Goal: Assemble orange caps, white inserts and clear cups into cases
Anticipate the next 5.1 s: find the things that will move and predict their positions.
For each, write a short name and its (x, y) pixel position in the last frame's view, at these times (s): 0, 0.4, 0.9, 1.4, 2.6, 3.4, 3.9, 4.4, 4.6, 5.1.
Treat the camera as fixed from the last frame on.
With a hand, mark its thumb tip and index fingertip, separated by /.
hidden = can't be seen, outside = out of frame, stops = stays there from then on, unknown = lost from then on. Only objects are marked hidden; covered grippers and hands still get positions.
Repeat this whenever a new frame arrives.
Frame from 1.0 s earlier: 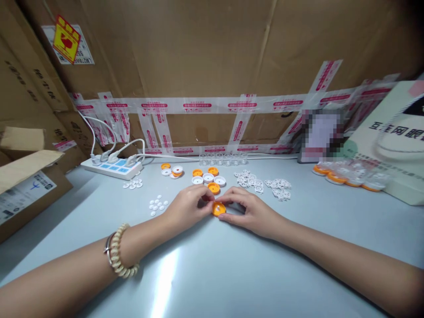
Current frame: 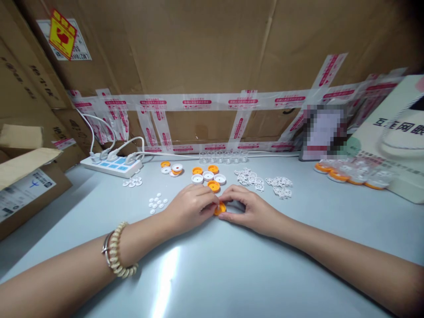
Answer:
left hand: (214, 204)/(216, 209) (215, 203)/(217, 209) (216, 206)/(216, 210) (218, 211)/(220, 210) stops
right hand: (220, 214)/(215, 206) (219, 215)/(215, 206) (219, 214)/(216, 208) (221, 213)/(213, 204) (225, 212)/(215, 203) (226, 212)/(219, 207) (226, 211)/(219, 207) (225, 212)/(218, 207) (226, 211)/(217, 207) (225, 213)/(218, 215)

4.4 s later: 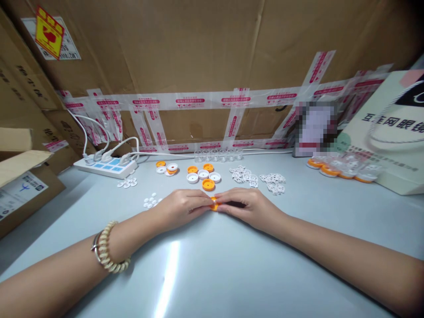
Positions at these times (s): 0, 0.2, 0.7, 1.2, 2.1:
left hand: (208, 208)/(216, 207) (208, 209)/(216, 208) (210, 209)/(215, 209) (209, 209)/(217, 208) (166, 188)/(167, 189)
right hand: (218, 209)/(211, 205) (219, 209)/(211, 205) (218, 210)/(212, 213) (219, 210)/(213, 207) (223, 201)/(218, 203)

